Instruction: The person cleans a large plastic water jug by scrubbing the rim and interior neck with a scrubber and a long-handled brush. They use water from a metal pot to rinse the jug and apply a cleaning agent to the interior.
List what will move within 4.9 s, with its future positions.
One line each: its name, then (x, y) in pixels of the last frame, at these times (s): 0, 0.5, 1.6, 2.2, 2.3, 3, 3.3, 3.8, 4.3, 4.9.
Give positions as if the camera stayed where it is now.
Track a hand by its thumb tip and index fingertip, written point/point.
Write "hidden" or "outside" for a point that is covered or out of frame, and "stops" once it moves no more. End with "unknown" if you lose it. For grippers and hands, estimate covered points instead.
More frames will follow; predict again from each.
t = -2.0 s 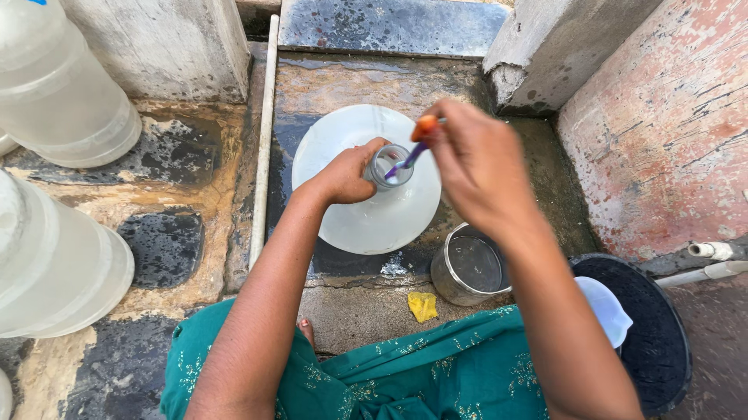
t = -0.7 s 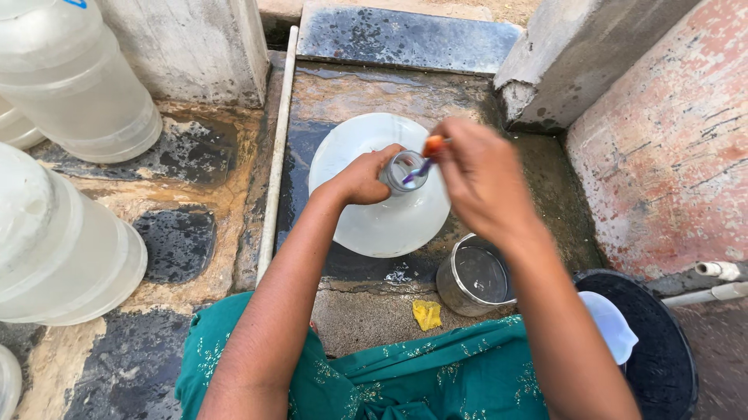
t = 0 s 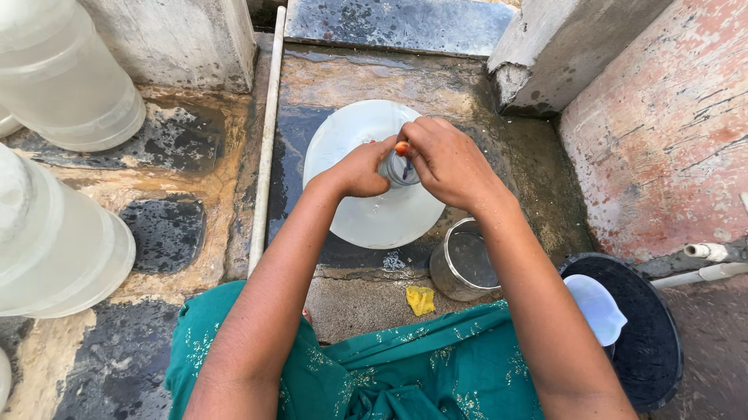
purple and teal toothbrush: (406, 165) (412, 159) (415, 156) (426, 149) (434, 146) (423, 152) (446, 153) (439, 153) (423, 152) (410, 159)
left hand: (382, 182)/(409, 141) (387, 186)/(411, 141) (398, 200)/(414, 138) (384, 183)/(411, 149) stops
right hand: (408, 151)/(409, 146) (415, 130)/(420, 138) (416, 129)/(426, 138) (443, 112)/(440, 123) (447, 121)/(445, 129) (433, 129)/(433, 135) (460, 135)/(458, 139) (453, 134)/(454, 136) (432, 124)/(433, 132) (412, 140)/(412, 140)

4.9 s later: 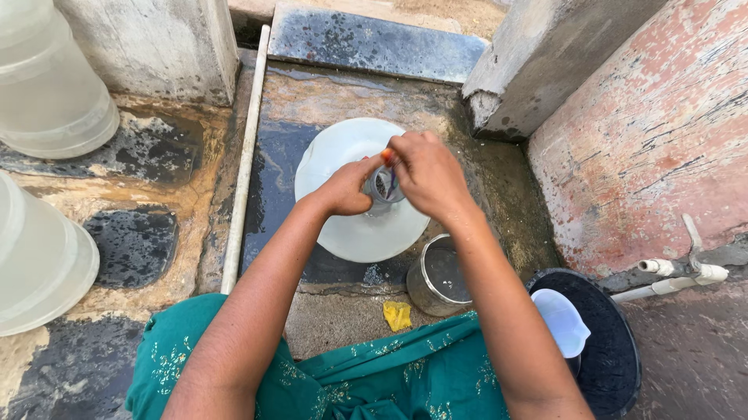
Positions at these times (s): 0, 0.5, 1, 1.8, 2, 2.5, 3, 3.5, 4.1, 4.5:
large translucent plastic water jug: (365, 190) (363, 193) (359, 185) (342, 184) (342, 186) (344, 181) (345, 182) (349, 192) stops
purple and teal toothbrush: (392, 175) (396, 173) (400, 152) (387, 167) (380, 179) (391, 158) (384, 168) (378, 183) (385, 179) (380, 175)
left hand: (362, 196)/(389, 159) (371, 198)/(394, 163) (398, 195)/(385, 147) (367, 206)/(385, 161) (367, 207)/(386, 169) (366, 201)/(386, 158) (373, 199)/(380, 153) (361, 212)/(373, 182) (359, 210)/(382, 170) (360, 207)/(378, 169)
right hand: (394, 157)/(393, 157) (398, 145)/(402, 153) (412, 136)/(405, 141) (390, 149)/(391, 154) (381, 162)/(384, 161) (406, 140)/(394, 149) (391, 150)/(387, 159) (381, 165)/(382, 167) (397, 165)/(390, 169) (388, 162)/(384, 161)

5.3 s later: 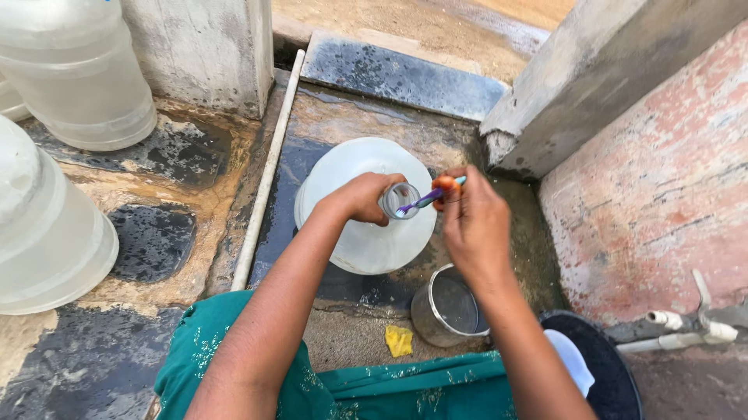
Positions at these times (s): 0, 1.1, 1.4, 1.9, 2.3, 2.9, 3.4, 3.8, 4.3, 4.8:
large translucent plastic water jug: (367, 207) (373, 210) (374, 207) (374, 208) (375, 209) (377, 211) (375, 207) (376, 207) (372, 201) (392, 216)
purple and teal toothbrush: (429, 197) (418, 200) (408, 201) (416, 200) (439, 202) (429, 205) (431, 195) (423, 192) (402, 192) (415, 205)
left hand: (381, 225)/(403, 191) (387, 227)/(404, 193) (387, 226)/(401, 193) (387, 228)/(403, 196) (389, 230)/(407, 194) (393, 234)/(408, 198) (392, 227)/(405, 192) (392, 229)/(403, 193) (401, 214)/(395, 170) (414, 235)/(421, 196)
right hand: (445, 185)/(443, 186) (427, 187)/(421, 191) (418, 186)/(413, 191) (428, 185)/(422, 188) (450, 190)/(444, 196) (439, 195)/(434, 197) (445, 180)/(437, 193) (437, 173)/(427, 187) (410, 180)/(406, 184) (422, 182)/(421, 187)

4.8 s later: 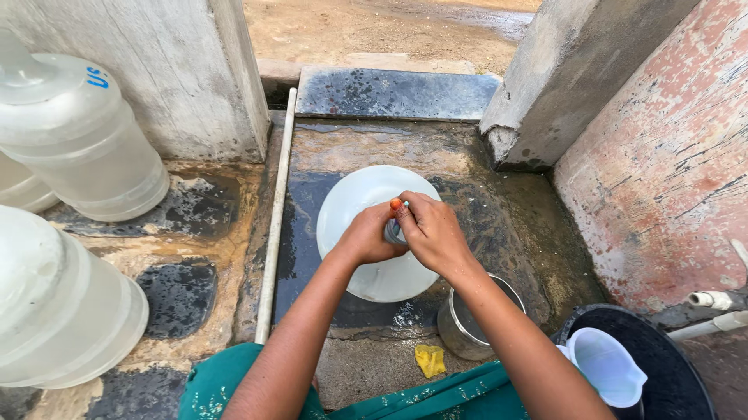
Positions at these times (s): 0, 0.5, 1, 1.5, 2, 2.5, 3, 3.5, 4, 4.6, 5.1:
large translucent plastic water jug: (382, 232) (377, 231) (377, 223) (376, 233) (359, 229) (360, 229) (356, 237) (353, 235) stops
purple and teal toothbrush: (397, 220) (397, 218) (402, 211) (414, 213) (396, 215) (401, 221) (404, 223) (381, 219) (391, 221) (390, 215) (381, 222)
left hand: (407, 248)/(408, 207) (399, 248)/(401, 207) (407, 231)/(390, 184) (412, 249)/(406, 200) (390, 241)/(390, 208) (396, 241)/(393, 205) (395, 246)/(391, 213) (386, 247)/(384, 211) (385, 251)/(381, 215) (384, 243)/(378, 206) (384, 246)/(377, 209)
right hand: (399, 197)/(401, 201) (398, 197)/(399, 201) (409, 193)/(408, 201) (425, 192)/(420, 199) (411, 202)/(404, 203) (419, 212)/(410, 210) (416, 216)/(412, 211) (393, 209)/(390, 205) (404, 206)/(401, 205) (403, 200)/(399, 201) (389, 215)/(386, 211)

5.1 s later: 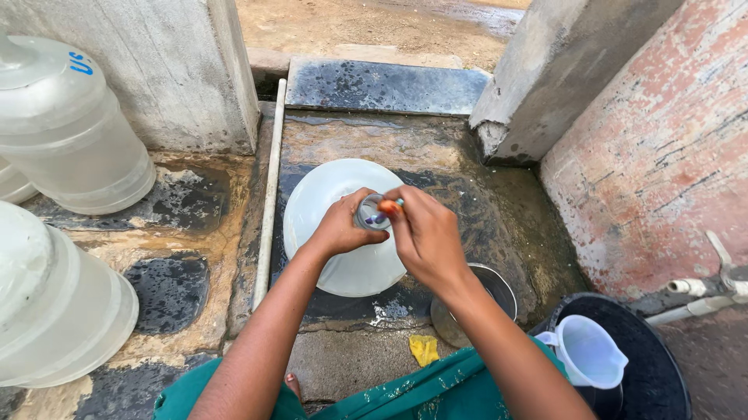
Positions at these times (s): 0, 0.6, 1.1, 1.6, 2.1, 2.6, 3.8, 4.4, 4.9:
purple and teal toothbrush: (385, 213) (389, 202) (395, 199) (390, 197) (387, 202) (386, 201) (394, 200) stops
left hand: (384, 238)/(377, 201) (379, 236)/(377, 190) (375, 241)/(382, 199) (374, 236)/(379, 192) (377, 238)/(382, 196) (396, 232)/(378, 183) (381, 233)/(392, 196) (400, 227)/(382, 187) (390, 233)/(389, 188)
right hand: (392, 207)/(389, 203) (399, 184)/(394, 188) (407, 173)/(400, 182) (402, 175)/(393, 183) (399, 181)/(392, 185) (391, 187)/(389, 188) (398, 182)/(396, 190) (394, 187)/(394, 190) (403, 180)/(398, 188)

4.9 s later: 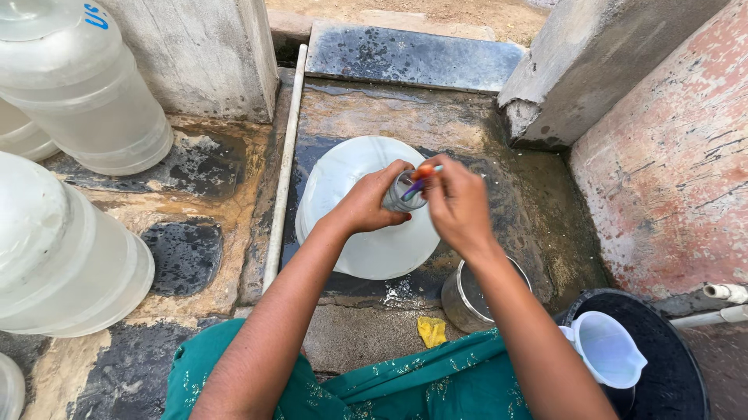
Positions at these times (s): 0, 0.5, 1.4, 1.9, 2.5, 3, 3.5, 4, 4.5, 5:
purple and teal toothbrush: (417, 187) (434, 187) (412, 188) (412, 200) (413, 199) (411, 193) (419, 197) (428, 200) (433, 202) (423, 190)
left hand: (407, 221)/(410, 174) (407, 223)/(413, 181) (403, 218)/(391, 166) (397, 232)/(407, 177) (392, 235)/(405, 187) (387, 227)/(398, 180) (390, 228)/(401, 186) (390, 228)/(400, 185) (390, 231)/(402, 188) (405, 222)/(391, 172)
right hand: (429, 167)/(421, 174) (454, 166)/(443, 175) (423, 171)/(417, 175) (421, 185)/(417, 187) (420, 174)/(418, 181) (423, 181)/(416, 182) (426, 178)/(423, 191) (444, 178)/(435, 196) (446, 178)/(441, 196) (443, 165)/(433, 179)

